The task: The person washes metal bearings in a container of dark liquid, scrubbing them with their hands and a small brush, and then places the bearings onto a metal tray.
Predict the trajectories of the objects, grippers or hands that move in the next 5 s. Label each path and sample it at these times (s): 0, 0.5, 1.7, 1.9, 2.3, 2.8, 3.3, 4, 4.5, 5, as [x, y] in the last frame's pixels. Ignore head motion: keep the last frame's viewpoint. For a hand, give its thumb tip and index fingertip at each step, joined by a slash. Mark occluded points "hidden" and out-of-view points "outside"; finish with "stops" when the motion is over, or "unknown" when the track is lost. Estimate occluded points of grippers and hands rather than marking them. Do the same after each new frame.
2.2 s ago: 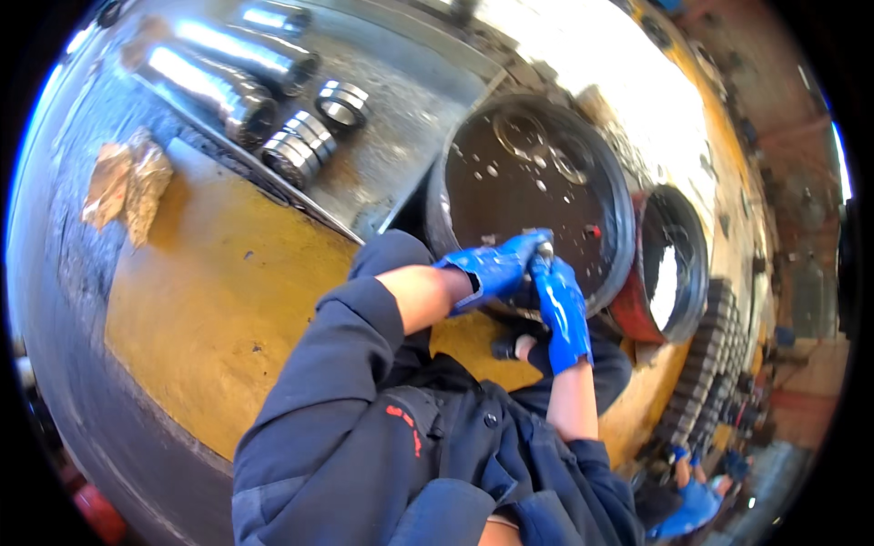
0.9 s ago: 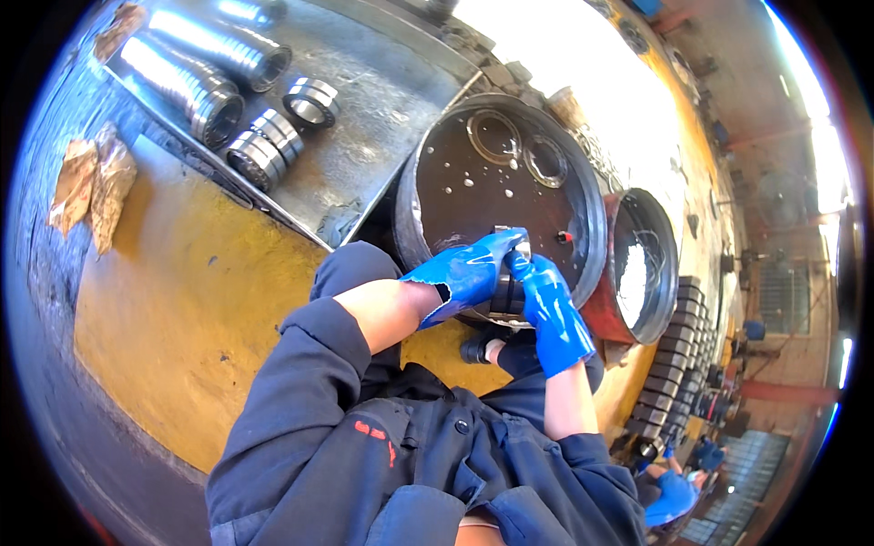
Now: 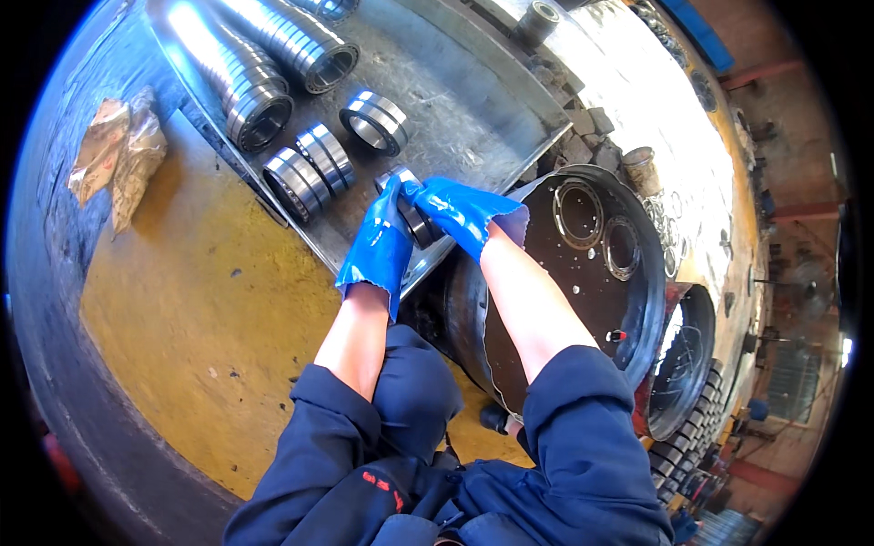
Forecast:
steel roller bearing: [411, 206] [409, 195] [386, 121] stops
steel roller bearing with swivelling inner cage: [578, 213] [578, 213] [578, 213] [578, 213] [577, 211] [553, 259] [535, 309] [521, 340] [532, 329] [511, 318]
left hand: [397, 177]/[409, 180] [395, 192]/[401, 182] [541, 215]/[532, 224] [523, 207]/[513, 215] [534, 221]/[525, 230] [518, 246]/[493, 269] [532, 265]/[527, 272] [548, 327]/[549, 310] [528, 324]/[521, 287] [521, 323]/[516, 282]
right hand: [403, 186]/[411, 206] [426, 160]/[423, 165] [549, 326]/[560, 318] [555, 261]/[574, 240] [553, 240]/[553, 229] [519, 292]/[520, 279] [509, 329]/[518, 315] [494, 341]/[496, 310] [528, 353]/[519, 324] [464, 317]/[455, 304]

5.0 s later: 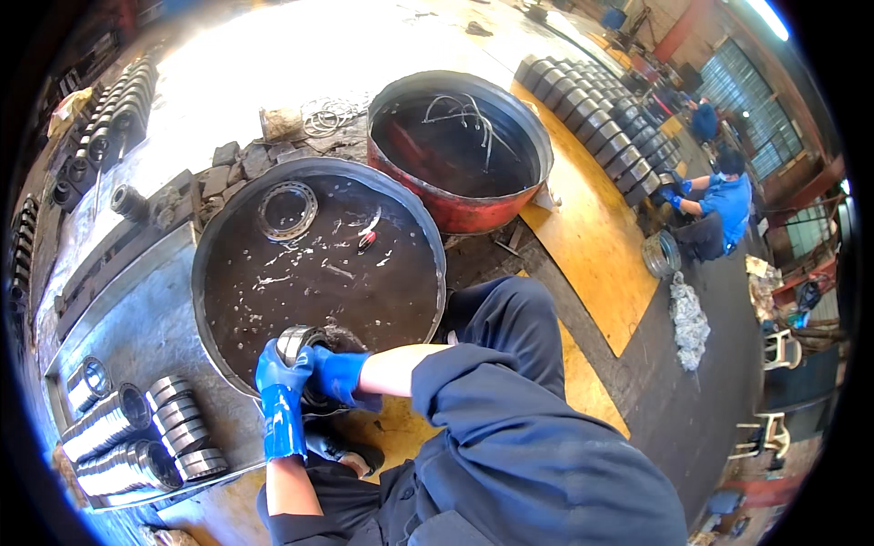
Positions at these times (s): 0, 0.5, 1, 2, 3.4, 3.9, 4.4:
steel roller bearing with swivelling inner cage: [307, 355] [296, 362] [310, 350] [302, 353] [312, 336] [304, 357] [302, 357]
left hand: [308, 351]/[279, 342] [314, 347]/[289, 339] [309, 341]/[293, 342] [318, 340]/[295, 343] [319, 334]/[298, 337] [314, 352]/[307, 345] [313, 343]/[290, 341]
right hand: [299, 394]/[290, 395] [289, 364]/[274, 370] [301, 348]/[295, 358] [331, 370]/[324, 369] [310, 338]/[301, 345] [301, 359]/[296, 364] [323, 384]/[316, 386]

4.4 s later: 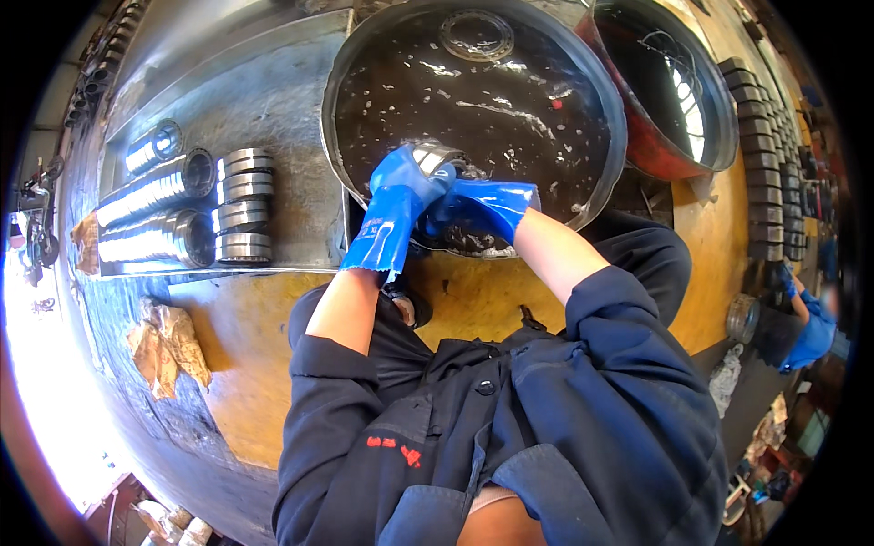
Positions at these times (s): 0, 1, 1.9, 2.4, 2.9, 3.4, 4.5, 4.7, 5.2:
steel roller bearing with swivelling inner cage: [437, 177] [440, 177] [437, 176] [438, 177] [431, 177] [432, 179] [439, 199] [426, 176] [423, 184]
left hand: [455, 170]/[426, 158] [451, 166]/[418, 155] [449, 167]/[413, 152] [455, 168]/[422, 153] [449, 167]/[419, 156] [449, 169]/[416, 160] [454, 146]/[431, 151] [447, 179]/[412, 174] [443, 180]/[405, 174]
right hand: [436, 216]/[426, 215] [421, 201]/[409, 203] [411, 193]/[399, 188] [418, 204]/[407, 203] [426, 216]/[418, 216] [424, 211]/[413, 212] [472, 220]/[469, 212] [499, 227]/[498, 212] [495, 220]/[494, 206]

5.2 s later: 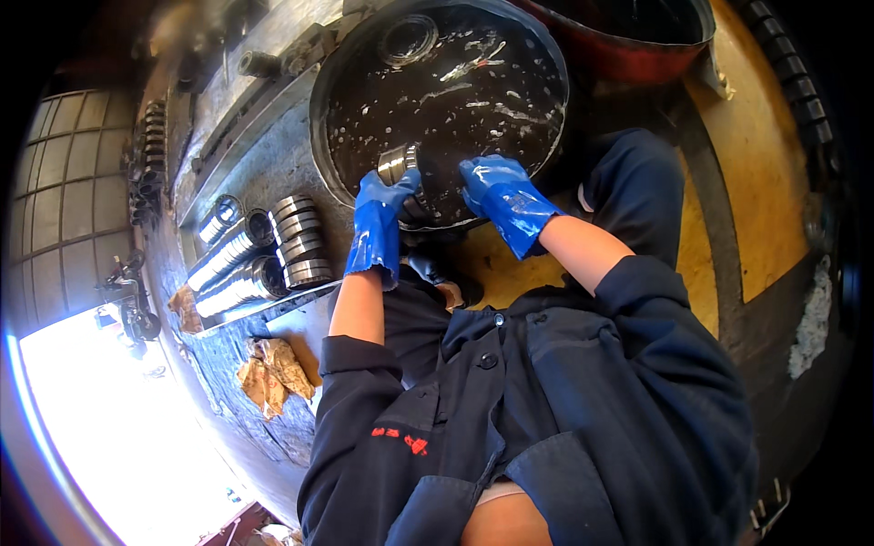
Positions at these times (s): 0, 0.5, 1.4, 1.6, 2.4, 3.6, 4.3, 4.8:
steel roller bearing with swivelling inner cage: [403, 180] [405, 189] [409, 176] [409, 187] [421, 174] [422, 174] [416, 175] [415, 176]
left hand: [413, 172]/[390, 178] [406, 154]/[393, 165] [415, 165]/[405, 173] [400, 151]/[409, 151] [414, 152]/[403, 156] [400, 178]/[373, 172] [395, 184]/[373, 174] [395, 183]/[372, 173]
right hand: [472, 188]/[472, 176] [476, 183]/[471, 175] [478, 185]/[474, 175] [466, 184]/[469, 180] [452, 163]/[451, 162] [406, 165]/[408, 160] [412, 182]/[422, 159] [402, 174]/[411, 160]

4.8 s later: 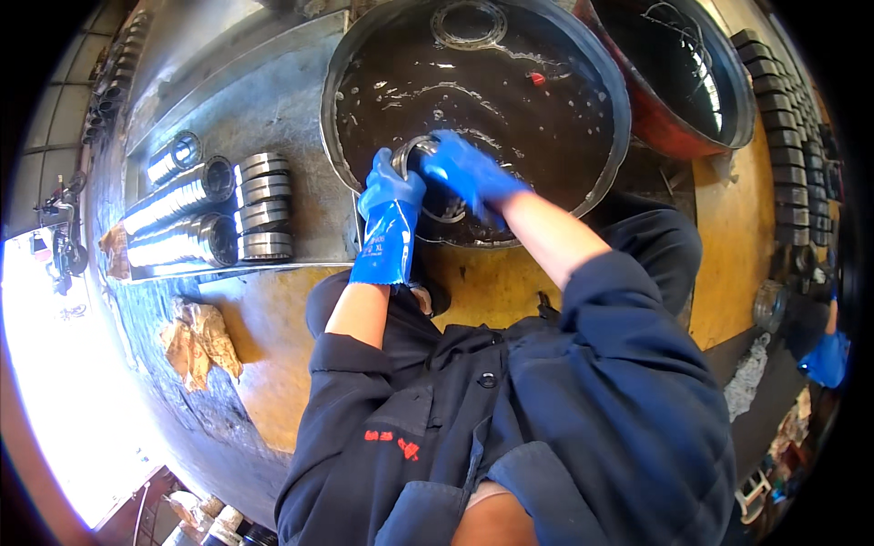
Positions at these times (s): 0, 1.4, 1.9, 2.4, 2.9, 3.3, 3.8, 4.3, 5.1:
right hand: [420, 170]/[427, 154] [424, 176]/[433, 157] [423, 183]/[442, 149] [428, 197]/[456, 153] [430, 192]/[450, 157] [418, 162]/[427, 152] [417, 166]/[425, 161] [417, 163]/[423, 153] [429, 181]/[431, 154]

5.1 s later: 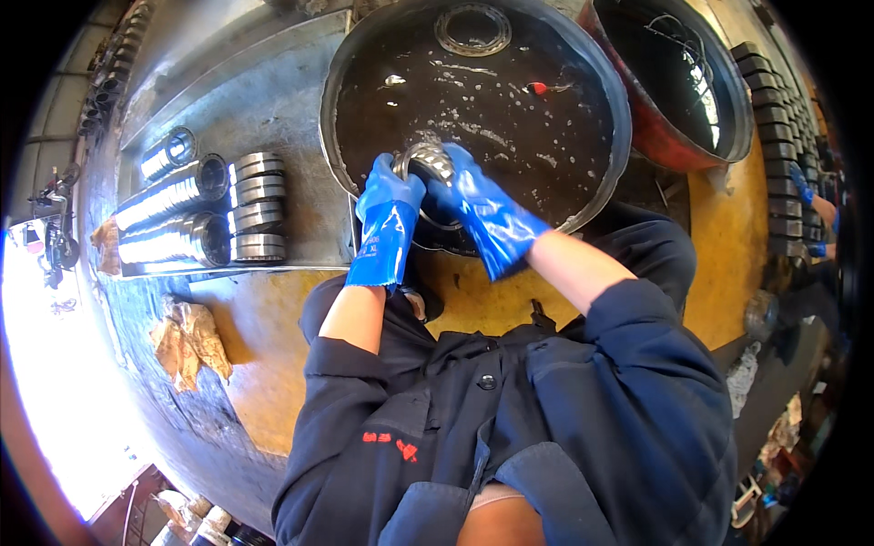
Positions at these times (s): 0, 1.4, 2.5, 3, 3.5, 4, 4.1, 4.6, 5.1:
left hand: [409, 178]/[381, 161] [408, 177]/[385, 163] [408, 177]/[383, 162] [406, 177]/[383, 162] [398, 179]/[378, 163] [425, 170]/[387, 149] [422, 168]/[392, 156] [384, 149]/[404, 166] [418, 157]/[415, 176]
right hand: [426, 188]/[429, 161] [423, 180]/[434, 152] [426, 181]/[436, 155] [455, 218]/[469, 197] [476, 202]/[471, 190] [463, 214]/[456, 196] [456, 213]/[450, 196] [444, 215]/[438, 195] [445, 224]/[435, 208]

